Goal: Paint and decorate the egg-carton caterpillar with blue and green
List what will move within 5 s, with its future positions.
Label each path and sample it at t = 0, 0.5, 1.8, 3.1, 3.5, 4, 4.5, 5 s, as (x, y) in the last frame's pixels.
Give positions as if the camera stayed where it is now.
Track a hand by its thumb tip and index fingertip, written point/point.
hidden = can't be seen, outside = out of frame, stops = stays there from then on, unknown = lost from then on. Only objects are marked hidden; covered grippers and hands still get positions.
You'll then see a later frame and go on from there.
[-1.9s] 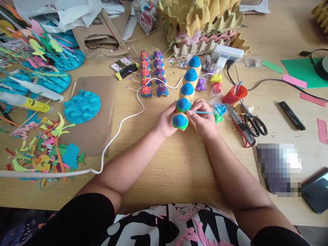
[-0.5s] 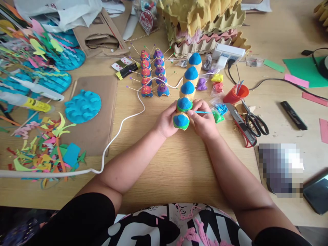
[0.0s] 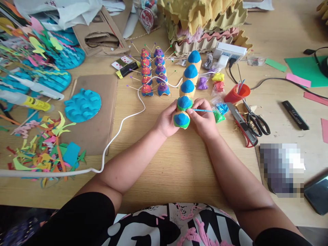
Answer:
right hand: (187, 110)/(194, 110) (189, 111)/(192, 112) (187, 110)/(193, 113) (191, 108)/(195, 111) stops

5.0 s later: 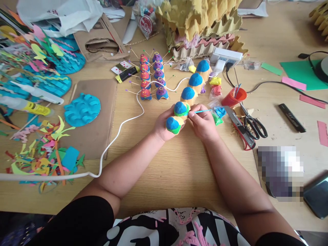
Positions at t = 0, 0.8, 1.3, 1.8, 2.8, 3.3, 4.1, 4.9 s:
thin blue sculpting tool: (197, 112) (201, 112) (201, 113) (201, 114) (204, 114) (202, 116) stops
left hand: (176, 104)/(183, 103) (177, 104)/(183, 105) (176, 102)/(183, 105) (177, 102)/(181, 106) (180, 102)/(184, 107) (184, 102)/(182, 109) (185, 104)/(183, 111) (184, 104)/(181, 113)

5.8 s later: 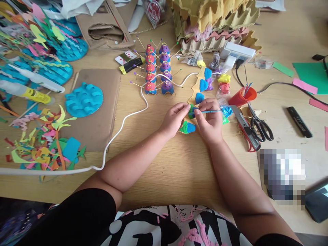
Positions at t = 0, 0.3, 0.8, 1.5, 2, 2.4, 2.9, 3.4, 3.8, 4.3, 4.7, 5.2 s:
yellow egg-carton caterpillar with blue bumps: (197, 98) (197, 98) (199, 93) (201, 88) (202, 93) (199, 96) (194, 92) (195, 91) (196, 90) (197, 92) (195, 92) (198, 91)
thin blue sculpting tool: (210, 111) (210, 112) (218, 108) (214, 106) (211, 108) (208, 110) (206, 109) (211, 108) stops
left hand: (193, 102)/(189, 112) (193, 103)/(188, 114) (192, 100)/(189, 109) (191, 96)/(194, 110) (190, 99)/(192, 112) (190, 98)/(194, 110) (185, 92)/(195, 107) (192, 99)/(196, 106) (195, 101)/(195, 107) (197, 103)/(195, 109) (194, 108)/(194, 109) (195, 101)/(194, 108)
right hand: (195, 109)/(199, 112) (196, 110)/(199, 113) (233, 102)/(218, 107) (207, 103)/(202, 111) (203, 105)/(197, 110) (201, 107)/(197, 112) (199, 108)/(196, 114) (204, 105)/(197, 110) (203, 106)/(199, 112) (200, 109)/(199, 113) (199, 110)/(197, 114) (201, 107)/(199, 115)

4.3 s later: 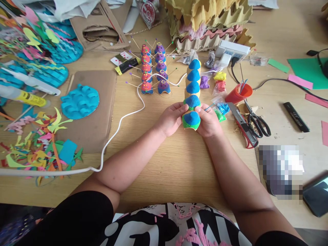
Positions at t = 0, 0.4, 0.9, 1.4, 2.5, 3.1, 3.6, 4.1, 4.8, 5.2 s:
left hand: (193, 101)/(191, 107) (190, 106)/(190, 107) (190, 99)/(190, 106) (187, 98)/(192, 104) (184, 94)/(191, 101) (187, 95)/(191, 103) (190, 102)/(187, 109) (186, 95)/(190, 103) (186, 96)/(181, 107) (184, 96)/(185, 105)
right hand: (196, 107)/(196, 111) (195, 107)/(194, 112) (197, 104)/(196, 113) (199, 103)/(193, 109) (194, 107)/(195, 114) (193, 107)/(193, 111) (193, 108)/(193, 111) (199, 101)/(199, 110) (183, 112)/(190, 100) (190, 108)/(191, 99)

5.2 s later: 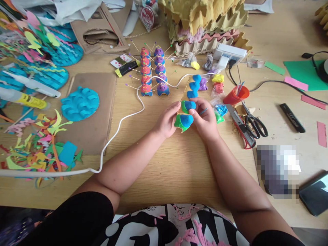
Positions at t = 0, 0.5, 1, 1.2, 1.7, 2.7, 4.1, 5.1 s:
yellow egg-carton caterpillar with blue bumps: (191, 96) (191, 96) (187, 104) stops
thin blue sculpting tool: (203, 111) (204, 111) (191, 116) (191, 115) hidden hidden hidden hidden
small plastic bag of green clay: (219, 117) (219, 117) (219, 117) (219, 117) (213, 112) (198, 117) stops
left hand: (183, 98)/(184, 107) (179, 96)/(176, 109) (173, 96)/(174, 104) (174, 96)/(177, 104) (176, 97)/(179, 103) (190, 113)/(191, 109) (187, 114)/(191, 113) (189, 113)/(188, 115)
right hand: (188, 110)/(190, 101) (188, 108)/(189, 101) (182, 118)/(180, 112) (181, 118)/(181, 111) (203, 109)/(216, 106) (186, 121)/(195, 102) (187, 125)/(189, 103) (187, 122)/(191, 100)

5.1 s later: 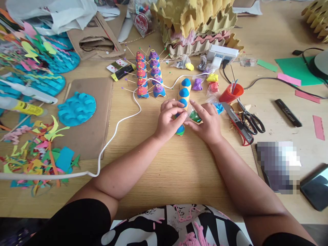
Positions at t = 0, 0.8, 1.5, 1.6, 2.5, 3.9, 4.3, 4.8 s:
small plastic bag of green clay: (193, 115) (191, 109) (194, 107) (191, 108) (196, 115) (194, 117) (194, 116) (201, 110)
left hand: (186, 112)/(185, 114) (190, 115)/(188, 116) (189, 114)/(188, 114) (188, 113)/(187, 114) (188, 113)/(186, 112) (187, 113)/(187, 111) (187, 112)/(187, 111) (173, 104)/(173, 100)
right hand: (183, 121)/(187, 100) (189, 116)/(195, 122) (193, 116)/(194, 121) (194, 116)/(194, 111) (192, 114)/(192, 110) (189, 119)/(185, 102) (189, 118)/(186, 101) (197, 110)/(196, 105)

